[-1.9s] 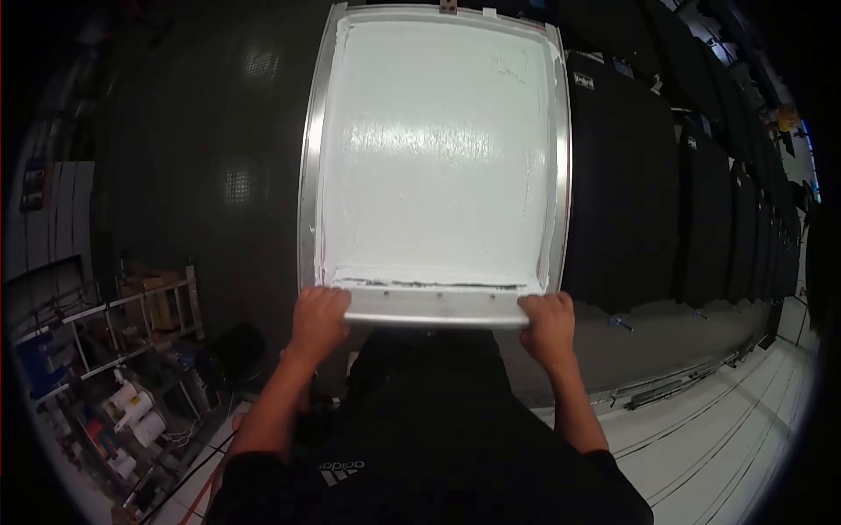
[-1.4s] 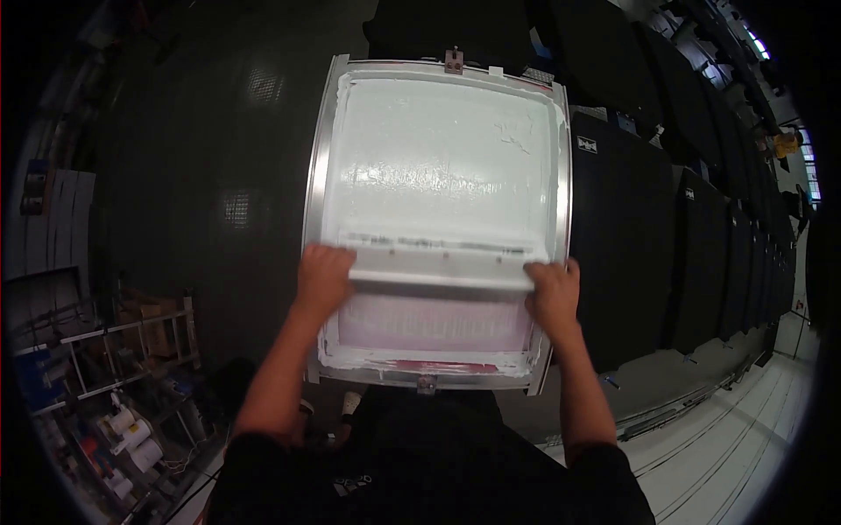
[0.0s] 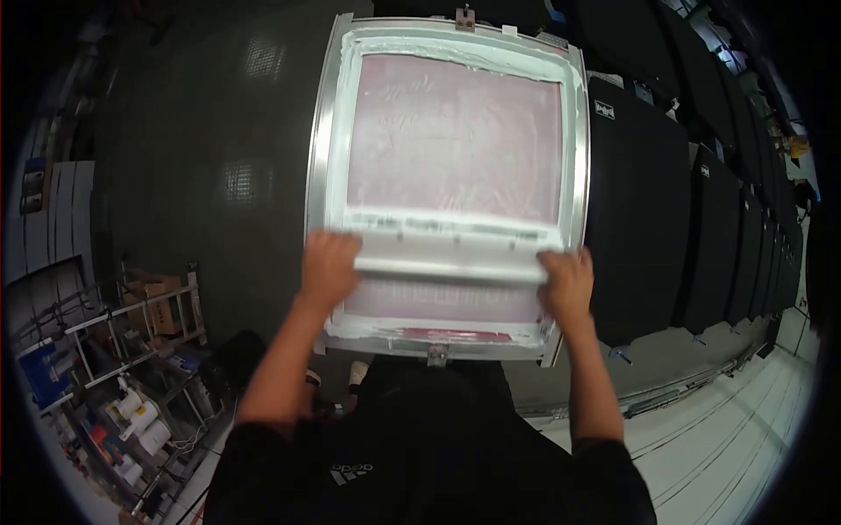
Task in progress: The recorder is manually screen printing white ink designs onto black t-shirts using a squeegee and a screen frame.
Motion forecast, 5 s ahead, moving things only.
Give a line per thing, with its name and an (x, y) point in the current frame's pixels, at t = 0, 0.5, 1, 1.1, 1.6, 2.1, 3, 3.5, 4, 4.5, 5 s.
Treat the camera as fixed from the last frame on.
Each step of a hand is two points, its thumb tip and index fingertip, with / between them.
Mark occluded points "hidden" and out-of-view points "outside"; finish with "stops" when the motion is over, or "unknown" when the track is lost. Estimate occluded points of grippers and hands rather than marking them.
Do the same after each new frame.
aluminum-handled squeegee: (451, 257) (468, 75) (445, 347) (444, 354) (466, 55) (452, 28) (456, 181) (454, 283) (459, 70) (451, 203) (443, 343)
left hand: (346, 269)/(355, 252) (362, 90)/(354, 76) (347, 358)/(354, 345) (350, 350)/(355, 337) (379, 60)/(378, 47) (424, 366)/(412, 370) (442, 362)/(443, 368) (436, 362)/(435, 367) (399, 121)/(388, 90) (353, 215)/(364, 190) (351, 354)/(354, 336)
right hand: (549, 285)/(540, 262) (570, 119)/(560, 97) (541, 365)/(531, 344) (537, 357)/(529, 335) (563, 90)/(551, 72) (564, 51)/(551, 37) (510, 198)/(491, 183) (508, 298)/(493, 280) (494, 75)/(483, 56) (549, 224)/(539, 211) (540, 356)/(531, 338)

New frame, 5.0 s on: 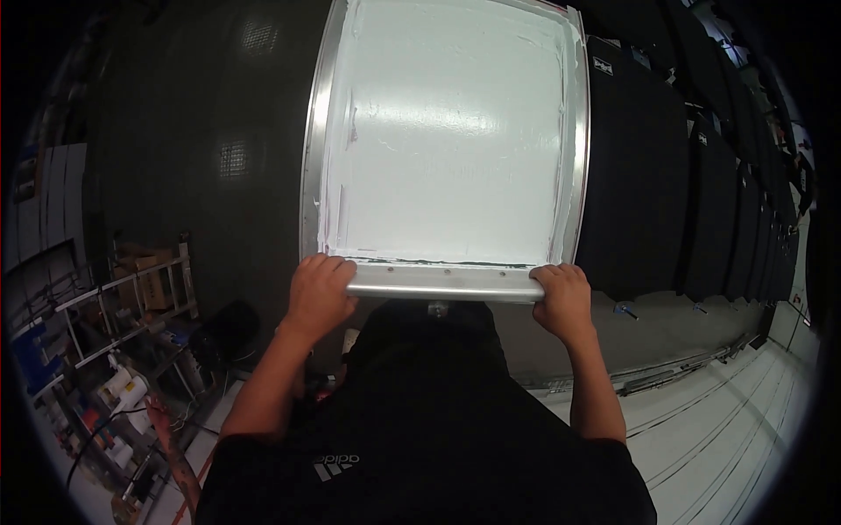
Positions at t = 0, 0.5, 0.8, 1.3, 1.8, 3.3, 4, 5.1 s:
aluminum-handled squeegee: (445, 282) (461, 97) (478, 6) (447, 278) (459, 87) (468, 7) outside (448, 290)
left hand: (347, 296)/(351, 275) (355, 94)/(367, 77) (387, 9)/outside (343, 283)/(349, 267) (354, 87)/(367, 70) (381, 9)/outside (437, 329)/(434, 335) (437, 308)/(429, 318)
right hand: (547, 302)/(537, 281) (561, 130)/(552, 109) (564, 40)/(554, 24) (550, 296)/(539, 276) (561, 126)/(549, 103) (560, 41)/(546, 26) (549, 13)/outside (500, 302)/(489, 282)

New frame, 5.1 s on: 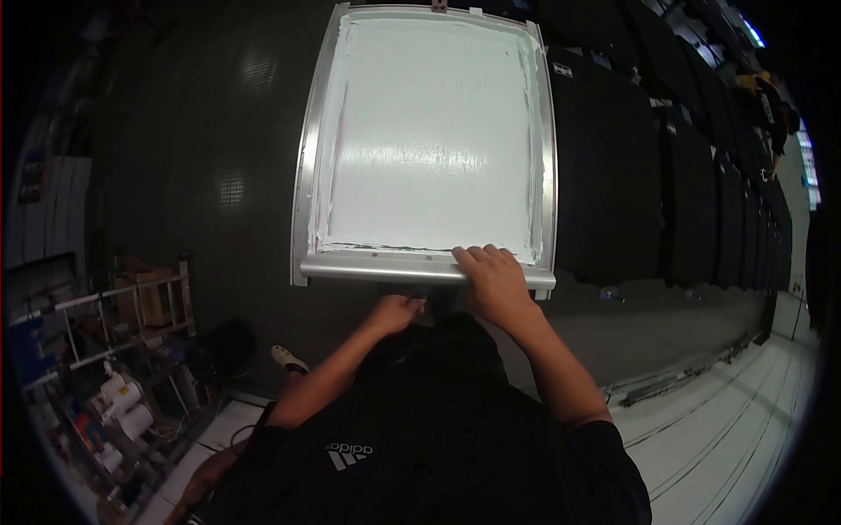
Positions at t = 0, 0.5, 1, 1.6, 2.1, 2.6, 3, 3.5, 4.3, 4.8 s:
aluminum-handled squeegee: (428, 268) (429, 218) (575, 248) (612, 253) (615, 237) (612, 240) (615, 255) (651, 191) (643, 246) (628, 289)
aluminum screen printing frame: (431, 142) (425, 139) (552, 156) (587, 178) (594, 177) (595, 180) (611, 187) (609, 179) stops
left hand: (423, 299)/(416, 312) (264, 213)/(269, 211) (448, 229)/(439, 215) (515, 244)/(503, 234) (520, 226)/(505, 218) (524, 225)/(513, 216) (574, 247)/(564, 225) (611, 174)/(607, 162) (586, 247)/(597, 228) (572, 297)/(583, 280)
right hand: (479, 278)/(466, 259) (527, 238)/(527, 223) (661, 270)/(658, 253) (673, 266)/(670, 254) (676, 257)/(675, 246) (673, 261)/(671, 248) (677, 274)/(677, 265) (687, 213)/(683, 203) (684, 259)/(682, 248) (667, 291)/(665, 279)

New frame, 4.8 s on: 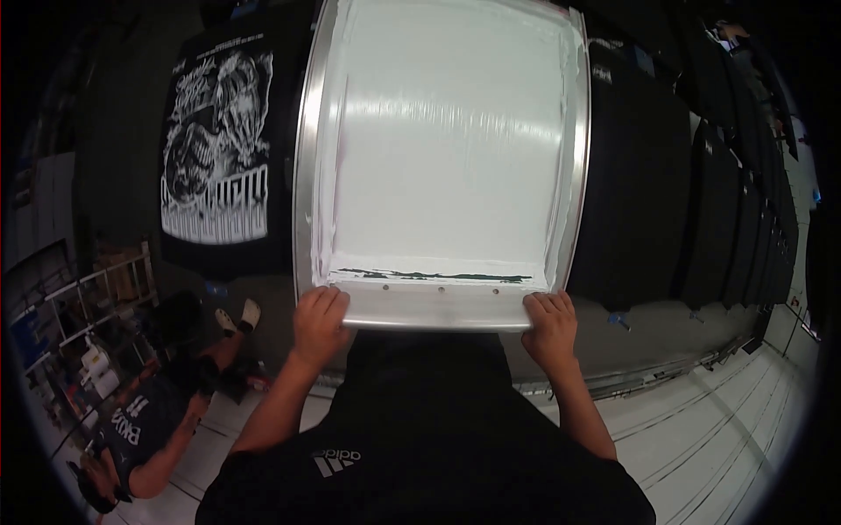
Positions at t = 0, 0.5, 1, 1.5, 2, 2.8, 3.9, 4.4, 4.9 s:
aluminum-handled squeegee: (438, 306) (461, 31) (439, 289) (444, 191) (463, 23) (443, 187) outside (449, 131) (435, 279)
aluminum screen printing frame: (445, 152) (445, 152) (445, 152) (445, 152) (445, 152) (445, 152) (446, 142) (447, 139) (446, 131)
left hand: (337, 306)/(344, 288) (368, 34)/(367, 16) (325, 287)/(336, 266) (335, 197)/(346, 173) (363, 27)/(362, 15) (334, 191)/(344, 172) (429, 340)/(430, 344) (429, 323)/(427, 333) (426, 324)/(426, 323)
right hand: (539, 313)/(533, 295) (561, 64)/(550, 45) (554, 303)/(541, 283) (552, 221)/(543, 197) (569, 71)/(560, 54) (551, 219)/(540, 194) (517, 2)/outside (502, 147)/(480, 125) (493, 292)/(473, 271)

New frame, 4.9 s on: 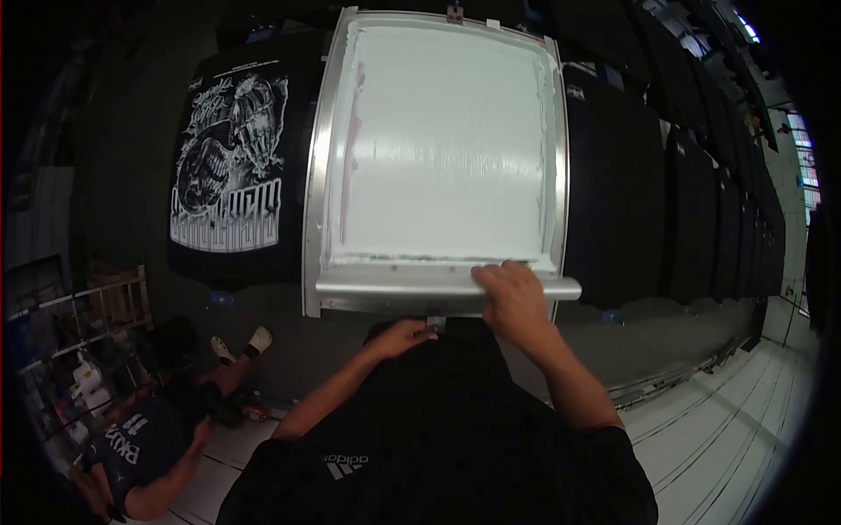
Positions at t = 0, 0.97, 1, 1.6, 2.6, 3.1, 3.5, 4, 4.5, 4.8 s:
aluminum-handled squeegee: (447, 281) (450, 125) (444, 145) (441, 305) (448, 206) (439, 304) (449, 94) (444, 210) (437, 282) (452, 96)
left hand: (434, 334)/(433, 334) (363, 117)/(373, 97) (360, 144)/(369, 123) (346, 318)/(352, 298) (341, 204)/(343, 184) (341, 310)/(352, 288) (357, 96)/(365, 80) (335, 205)/(339, 185) (342, 283)/(351, 266) (361, 95)/(366, 81)
right hand: (499, 290)/(481, 271) (534, 131)/(525, 121) (534, 157)/(525, 146) (537, 319)/(525, 301) (563, 221)/(548, 199) (535, 316)/(524, 296) (537, 122)/(525, 105) (556, 219)/(542, 202) (532, 295)/(520, 274) (539, 125)/(528, 107)

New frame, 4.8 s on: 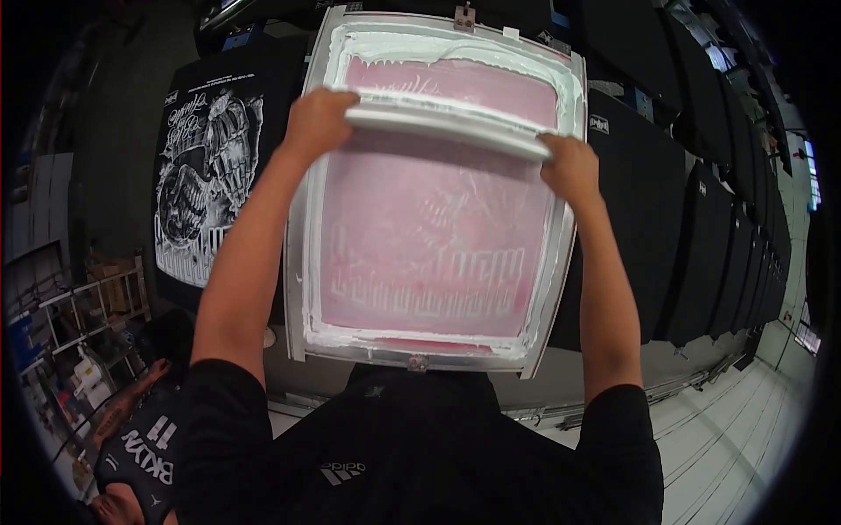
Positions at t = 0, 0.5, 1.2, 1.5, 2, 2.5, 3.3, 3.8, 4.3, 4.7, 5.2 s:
aluminum-handled squeegee: (449, 125) (449, 17) (444, 33) (445, 136) (420, 368) (422, 323) (615, 337) (620, 321) (618, 316) (615, 318) (664, 303)
aluminum screen printing frame: (439, 192) (439, 192) (429, 191) (434, 186) (430, 182) (432, 191) (624, 240) (628, 249) (631, 264) (638, 264) (668, 267)
left hand: (342, 121)/(348, 102) (355, 66)/(334, 36) (415, 382)/(413, 388) (419, 375)/(420, 376) (411, 366)/(407, 351) (266, 319)/(266, 311) (514, 323)/(504, 304) (533, 314)/(520, 298) (545, 312)/(534, 295) (554, 316)/(536, 300) (624, 301)/(630, 287)
right hand: (550, 162)/(540, 139) (565, 61)/(555, 42) (502, 50)/(484, 33) (511, 163)/(488, 140) (467, 380)/(455, 367) (534, 343)/(537, 326) (673, 352)/(676, 342) (676, 335)/(677, 324) (672, 330)/(674, 320) (671, 336)/(673, 326) (694, 311)/(692, 301)

